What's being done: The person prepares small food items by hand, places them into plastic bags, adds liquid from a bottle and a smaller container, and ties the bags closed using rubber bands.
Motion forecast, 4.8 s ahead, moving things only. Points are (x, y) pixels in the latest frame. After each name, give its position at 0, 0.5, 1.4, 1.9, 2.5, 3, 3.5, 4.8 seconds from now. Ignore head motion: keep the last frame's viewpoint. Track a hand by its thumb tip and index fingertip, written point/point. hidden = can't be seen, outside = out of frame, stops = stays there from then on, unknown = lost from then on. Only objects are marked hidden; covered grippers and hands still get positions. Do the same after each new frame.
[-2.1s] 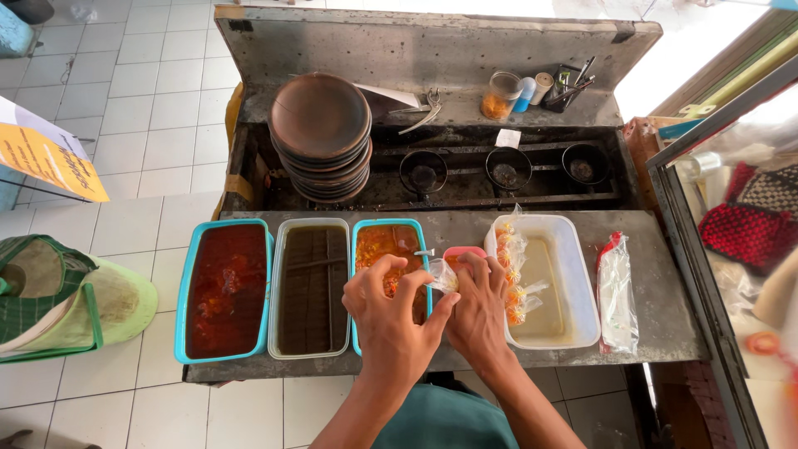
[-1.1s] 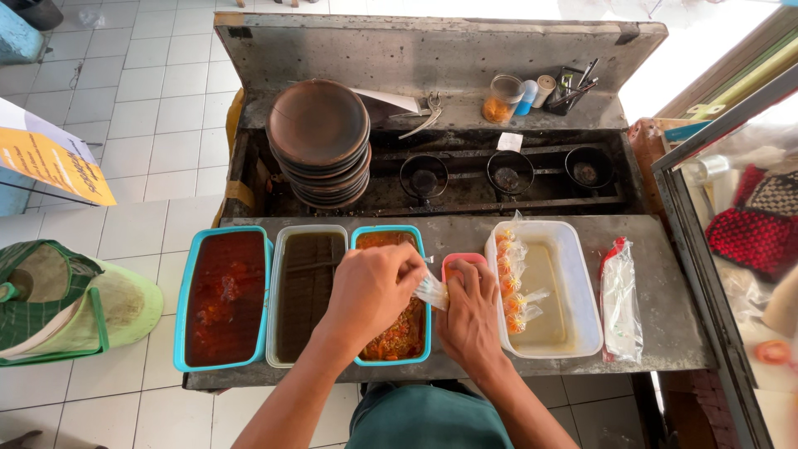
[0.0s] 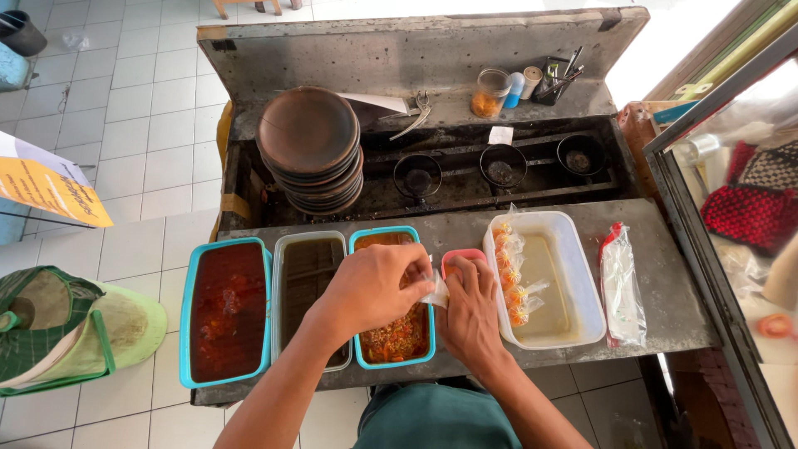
small clear plastic bag of orange sauce: (436, 292) (454, 274) (452, 291) (451, 289) (452, 297) (448, 303) (431, 292) (443, 270)
left hand: (431, 286)/(423, 275) (441, 269)/(435, 267) (450, 270)/(444, 255) (445, 303)/(435, 286) (444, 292)/(449, 283) (435, 292)/(454, 271) (445, 279)/(442, 267) (433, 274)/(460, 306)
right hand: (442, 300)/(446, 275) (458, 293)/(463, 284) (468, 267)/(463, 268) (467, 272)/(461, 279) (466, 267)/(461, 281) (467, 268)/(458, 280) (463, 293)/(449, 237) (440, 254)/(436, 255)

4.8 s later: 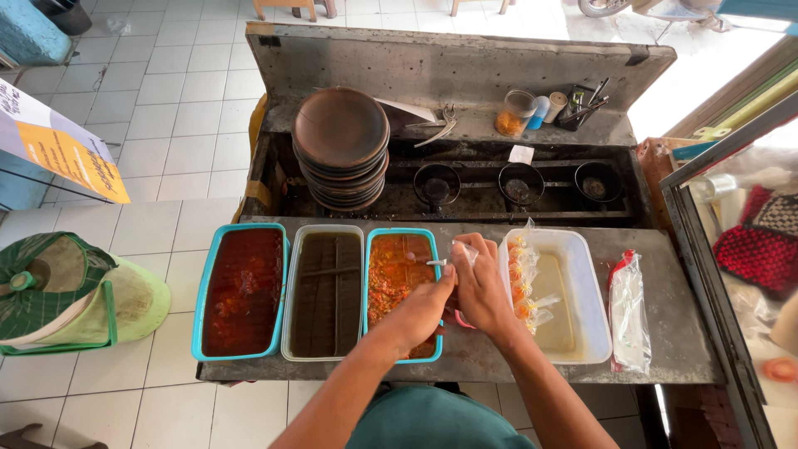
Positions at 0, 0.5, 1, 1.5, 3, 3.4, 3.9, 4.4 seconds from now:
small clear plastic bag of orange sauce: (459, 264) (448, 280) (434, 255) (422, 251) (443, 273) (433, 258) (419, 248) (434, 252)
left hand: (450, 266)/(472, 301) (439, 276)/(457, 275) (436, 274)/(439, 275) (421, 274)/(428, 276) (441, 281)/(463, 284) (435, 283)/(437, 282) (424, 272)/(428, 275) (438, 275)/(442, 281)
right hand: (458, 248)/(453, 250) (443, 273)/(439, 284) (437, 290)/(435, 278) (442, 292)/(432, 295) (459, 283)/(465, 304) (456, 296)/(465, 312) (467, 278)/(458, 291) (484, 271)/(482, 288)

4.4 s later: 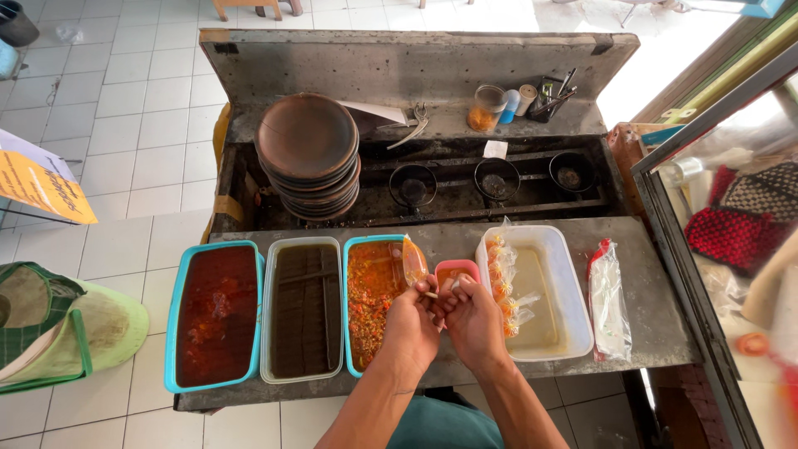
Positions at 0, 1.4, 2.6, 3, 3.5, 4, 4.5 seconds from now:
small clear plastic bag of orange sauce: (414, 261) (396, 270) (433, 320) (444, 323) (457, 328) (460, 325) (463, 324)
left hand: (420, 283)/(424, 290) (404, 290)/(405, 295) (429, 330)/(434, 329) (438, 323)/(439, 315) (436, 306)/(447, 295) (438, 303)/(439, 301) (459, 303)/(450, 290)
right hand: (466, 278)/(464, 296) (435, 293)/(424, 315) (436, 321)/(436, 313) (453, 288)/(452, 298) (462, 304)/(450, 293) (464, 293)/(458, 294) (472, 283)/(459, 279)

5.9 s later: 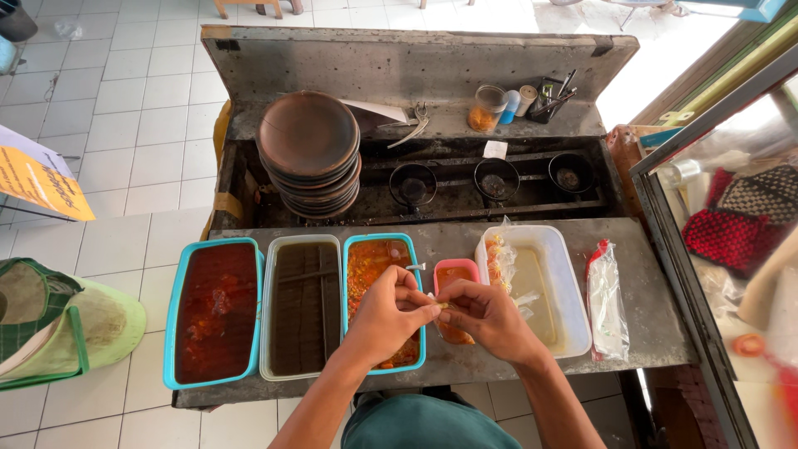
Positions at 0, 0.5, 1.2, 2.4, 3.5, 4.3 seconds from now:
small clear plastic bag of orange sauce: (451, 326) (447, 318) (445, 301) (449, 313) (458, 310) (462, 325)
left hand: (436, 307)/(416, 289) (435, 306)/(420, 290) (442, 292)/(430, 283) (449, 311)/(429, 313) (451, 296)/(437, 300) (452, 301)/(463, 290)
right hand: (441, 315)/(437, 306) (441, 302)/(441, 294) (448, 295)/(444, 289) (462, 313)/(453, 313) (460, 301)/(450, 292) (476, 298)/(463, 296)

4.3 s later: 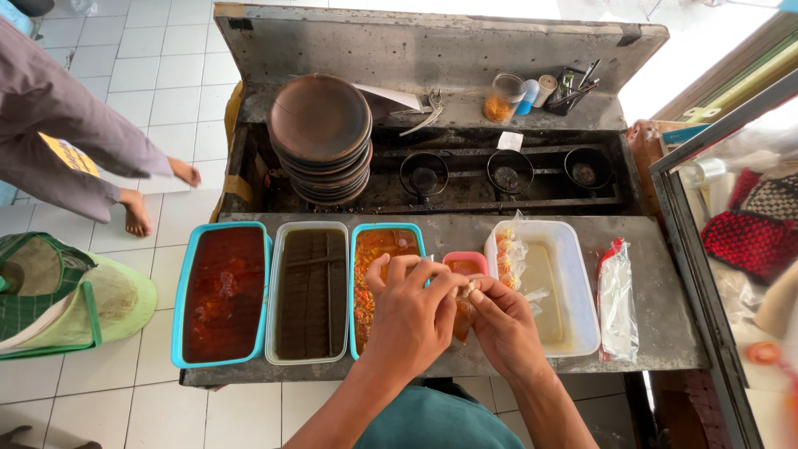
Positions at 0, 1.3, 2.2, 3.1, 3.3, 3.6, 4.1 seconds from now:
small clear plastic bag of orange sauce: (463, 317) (459, 313) (447, 299) (453, 311) (454, 318) (432, 343) (425, 314)
left hand: (453, 292)/(464, 281) (448, 285)/(445, 284) (447, 273)/(442, 274) (449, 271)/(455, 265) (448, 284)/(457, 288) (449, 309)/(451, 314) (449, 299)/(453, 296)
right hand: (479, 290)/(466, 287) (468, 292)/(475, 263) (455, 287)/(447, 275) (456, 270)/(448, 264) (457, 284)/(455, 276) (457, 317)/(457, 303) (444, 305)/(450, 295)

